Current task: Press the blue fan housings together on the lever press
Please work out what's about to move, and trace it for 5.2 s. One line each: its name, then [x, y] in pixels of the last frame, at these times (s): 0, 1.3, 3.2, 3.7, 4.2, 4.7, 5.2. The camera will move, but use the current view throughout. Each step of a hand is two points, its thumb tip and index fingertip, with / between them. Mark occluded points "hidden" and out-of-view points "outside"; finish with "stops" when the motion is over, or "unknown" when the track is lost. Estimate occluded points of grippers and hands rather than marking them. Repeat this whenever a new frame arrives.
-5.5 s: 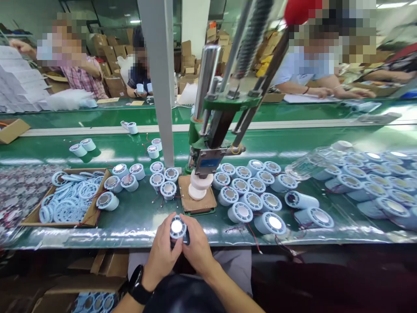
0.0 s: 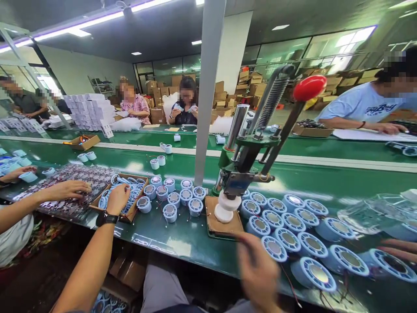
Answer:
blue fan housing: [171, 213] [203, 240] hidden hidden [226, 203] [233, 218] [369, 269]
blue slotted ring cover: [124, 189] [178, 228] hidden hidden hidden hidden hidden
left hand: [130, 188]/[129, 188] [181, 235]/[178, 217] unknown
right hand: [215, 239]/[211, 222] [203, 251]/[204, 229] unknown

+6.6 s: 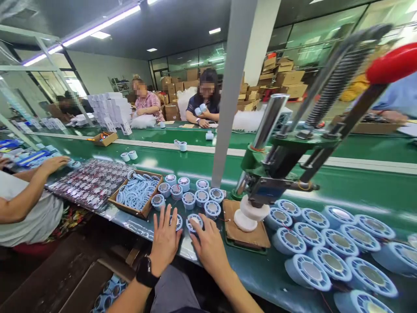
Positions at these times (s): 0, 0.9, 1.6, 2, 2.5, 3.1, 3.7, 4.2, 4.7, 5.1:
press lever with red knob: [352, 122] [352, 122] [352, 122] [352, 122] [352, 122] [352, 122] [346, 116] outside [368, 120] [361, 112]
blue fan housing: [194, 223] [231, 257] [232, 256] [239, 257] [217, 252] [214, 252] [240, 212] [247, 215] stops
blue fan housing: hidden [212, 209] [212, 209] [212, 209] [212, 209] [212, 209] [212, 209] [212, 209] [208, 218] [205, 226]
blue slotted ring cover: [177, 223] hidden [197, 236] [200, 237] [218, 247] [215, 247] hidden hidden hidden hidden
left hand: [177, 226]/[176, 208] [134, 192]/[133, 193] [201, 245]/[201, 244] [198, 244]/[203, 224] [216, 255]/[219, 229] [215, 256]/[215, 232] [248, 219]/[244, 200] [253, 228]/[246, 199] [226, 225]/[227, 206] [212, 252]/[221, 232]
right hand: [195, 234]/[190, 222] [229, 264]/[227, 257] [230, 262]/[228, 256] [243, 271]/[238, 258] [219, 260]/[222, 239] [220, 263]/[218, 235] outside/[348, 57] unknown

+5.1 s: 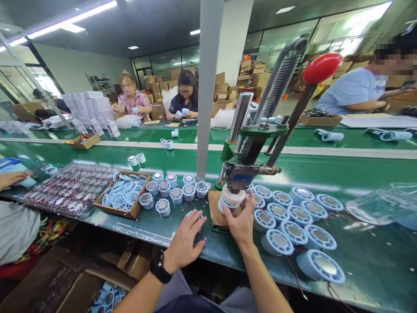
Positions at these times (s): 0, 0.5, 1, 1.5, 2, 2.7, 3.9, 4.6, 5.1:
blue fan housing: [229, 203] [280, 255] [356, 248] [356, 248] [356, 248] [356, 248] hidden hidden hidden
blue fan housing: [194, 219] [198, 225] [198, 225] [204, 232] [222, 243] [227, 248] [203, 237] [402, 286] [373, 263]
blue slotted ring cover: hidden hidden hidden [122, 195] [150, 210] [196, 234] [204, 232] hidden hidden
right hand: [224, 207]/[248, 192] [264, 250]/[281, 239] [356, 266]/[370, 244] [204, 242]/[194, 228] [220, 252]/[212, 238] [223, 254]/[219, 238] [205, 241]/[210, 224] [376, 263]/[396, 270] [220, 222]/[212, 206]

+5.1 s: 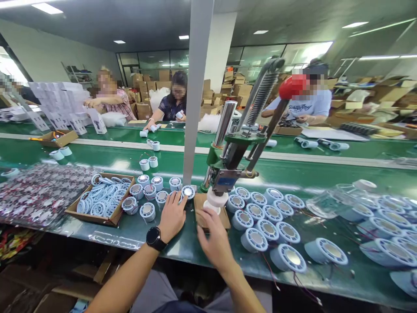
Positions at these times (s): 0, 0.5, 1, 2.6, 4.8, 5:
blue fan housing: [188, 193] [184, 195] [172, 211] hidden hidden hidden
left hand: [181, 210]/[187, 196] [166, 237]/[169, 223] [162, 231]/[162, 222] [161, 166]/[161, 158] [173, 218]/[178, 212] [172, 238]/[176, 226]
right hand: [205, 223]/[197, 207] [179, 211]/[174, 191] [169, 221]/[168, 202] unknown

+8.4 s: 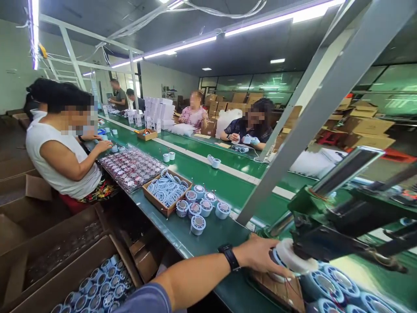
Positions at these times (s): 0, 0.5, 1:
blue fan housing: [284, 256] [281, 257] [282, 265]
left hand: [295, 286]/[292, 257] [295, 291]/[277, 232] [287, 283]/[287, 253]

